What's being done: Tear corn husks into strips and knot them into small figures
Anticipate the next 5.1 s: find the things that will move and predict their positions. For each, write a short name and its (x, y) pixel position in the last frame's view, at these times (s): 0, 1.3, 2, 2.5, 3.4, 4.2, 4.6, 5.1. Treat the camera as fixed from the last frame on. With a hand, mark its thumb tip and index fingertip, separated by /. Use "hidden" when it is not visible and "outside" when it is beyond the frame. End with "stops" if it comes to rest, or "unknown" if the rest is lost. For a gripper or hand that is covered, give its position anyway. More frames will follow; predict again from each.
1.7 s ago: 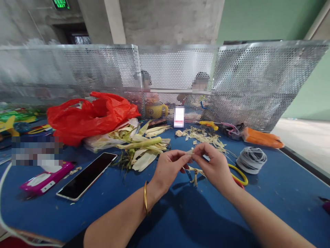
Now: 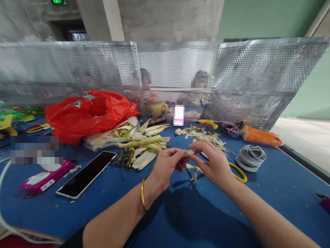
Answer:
small pale corn husk strip: (189, 153) (190, 156) (202, 157) hidden hidden hidden hidden hidden
knotted corn husk figure: (195, 172) (195, 172) (198, 169) (191, 166) (194, 163) stops
left hand: (189, 151)/(189, 158) (192, 156)/(191, 159) (199, 164)/(196, 183) (193, 164)/(192, 165) (196, 160)/(197, 160) (194, 160)/(199, 165) (195, 159)/(200, 164) (201, 161)/(199, 161)
right hand: (192, 154)/(189, 150) (190, 158)/(188, 162) (205, 157)/(206, 162) (198, 166)/(198, 170) (196, 163)/(200, 166) (197, 160)/(199, 164) (196, 161)/(198, 165) (196, 161)/(200, 161)

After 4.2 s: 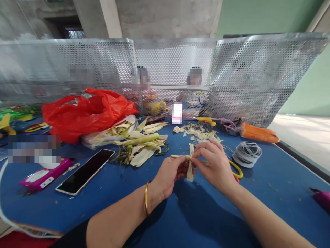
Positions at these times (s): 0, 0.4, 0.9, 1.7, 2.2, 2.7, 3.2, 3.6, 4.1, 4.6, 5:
left hand: (190, 156)/(195, 161) (191, 155)/(197, 161) (196, 157)/(195, 158) (189, 153)/(189, 157) (192, 159)/(191, 158) (193, 158)/(193, 163) (196, 160)/(191, 156) (195, 161)/(190, 157) (193, 162)/(191, 159) (192, 163)/(192, 161) (196, 165)/(195, 165)
right hand: (193, 156)/(195, 160) (193, 157)/(194, 162) (193, 157)/(197, 158) (191, 164)/(186, 166) (192, 156)/(195, 160) (194, 155)/(196, 145) (195, 156)/(196, 146) (195, 156)/(195, 147) (193, 158)/(194, 154) (196, 160)/(186, 157) (197, 159)/(197, 166)

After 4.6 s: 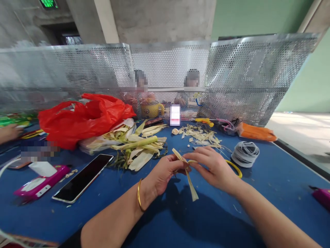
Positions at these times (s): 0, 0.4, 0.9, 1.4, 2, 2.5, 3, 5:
knotted corn husk figure: (186, 165) (187, 166) (193, 176) (191, 177) (187, 169) (184, 164) (188, 167) (188, 172)
left hand: (190, 165)/(190, 163) (194, 167)/(193, 167) (199, 181)/(199, 182) (198, 179)/(197, 178) (191, 167)/(190, 168) (189, 164)/(189, 166) (193, 165)/(191, 167) (194, 170)/(192, 172)
right hand: (193, 162)/(184, 159) (194, 161)/(195, 167) (192, 164)/(190, 164) (206, 145)/(206, 139) (191, 163)/(192, 167) (191, 162)/(187, 162) (193, 160)/(193, 165) unknown

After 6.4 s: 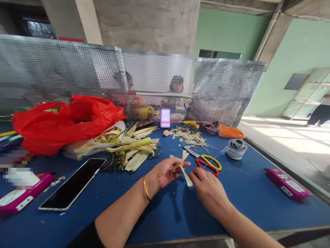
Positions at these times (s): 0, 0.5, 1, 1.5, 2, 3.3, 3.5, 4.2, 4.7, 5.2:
knotted corn husk figure: (182, 165) (182, 170) (177, 164) (177, 163) (177, 165) (175, 157) (175, 157) (186, 169) (176, 156) (183, 165)
scissors with red and yellow handles: (204, 161) (204, 161) (203, 160) (233, 182) (215, 171) (227, 171) stops
thin length of grey string: (210, 159) (198, 163) (192, 157) (193, 156) (188, 153) (182, 154) (181, 156) (185, 159) (179, 161) (183, 160)
left hand: (182, 162)/(184, 163) (183, 167)/(185, 168) (177, 160)/(179, 161) (178, 160)/(178, 161) (178, 160)/(178, 161) (175, 154)/(175, 154) (178, 154)/(176, 157) (192, 168)/(189, 169) (179, 152)/(178, 154) (190, 163)/(187, 165)
right hand: (195, 179)/(191, 179) (190, 195)/(184, 194) (213, 170)/(205, 157) (228, 175)/(224, 184) (206, 171)/(208, 172) (186, 152)/(187, 158) (186, 154)/(188, 160) (183, 157)/(187, 161) (182, 161)/(184, 169) (186, 157)/(184, 163)

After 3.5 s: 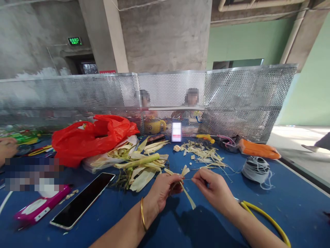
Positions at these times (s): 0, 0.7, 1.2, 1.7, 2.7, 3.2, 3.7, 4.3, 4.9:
knotted corn husk figure: (182, 180) (193, 200) (182, 180) (189, 192) (193, 191) (184, 179) (196, 202) (184, 176) (186, 178)
thin length of grey string: (189, 179) (192, 185) (186, 187) (190, 186) (196, 190) (187, 182) (194, 189) (188, 181) (190, 183)
left hand: (185, 177)/(183, 180) (200, 201)/(197, 199) (186, 175)/(185, 176) (198, 191)/(195, 194) (196, 190)/(195, 188) (184, 179)/(185, 177) (198, 204)/(195, 198) (182, 176)/(184, 176) (188, 177)/(185, 175)
right hand: (194, 178)/(197, 185) (190, 181)/(197, 187) (189, 187)/(191, 197) (194, 182)/(192, 190) (190, 185)/(195, 189) (191, 184)/(191, 192) (192, 183)/(197, 189) (191, 183)/(195, 195) (189, 183)/(194, 191)

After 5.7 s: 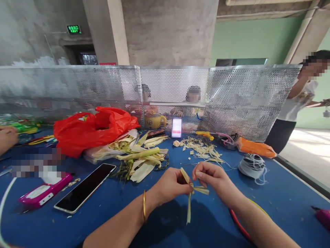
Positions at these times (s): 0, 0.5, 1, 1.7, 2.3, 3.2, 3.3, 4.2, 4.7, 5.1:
knotted corn husk figure: (191, 188) (184, 171) (190, 181) (186, 201) (188, 202) (187, 204) (188, 203) (184, 197) (187, 201) (185, 200)
thin length of grey string: (194, 180) (188, 177) (188, 176) (184, 188) (187, 187) (189, 189) (190, 189) (189, 191) (188, 188) (187, 186)
left hand: (196, 189)/(192, 186) (185, 171)/(185, 171) (182, 183)/(186, 185) (179, 190)/(179, 193) (191, 182)/(186, 190) (194, 188)/(189, 190) (194, 188)/(189, 190) (190, 187)/(189, 186) (190, 193)/(188, 189) (184, 186)/(186, 188)
right hand: (194, 172)/(196, 180) (188, 178)/(191, 185) (191, 176)/(197, 184) (190, 190)/(192, 194) (191, 193)/(193, 197) (191, 190)/(187, 187) (190, 192)/(188, 190) (193, 194)/(192, 196) (190, 187)/(183, 187) (191, 188)/(185, 187)

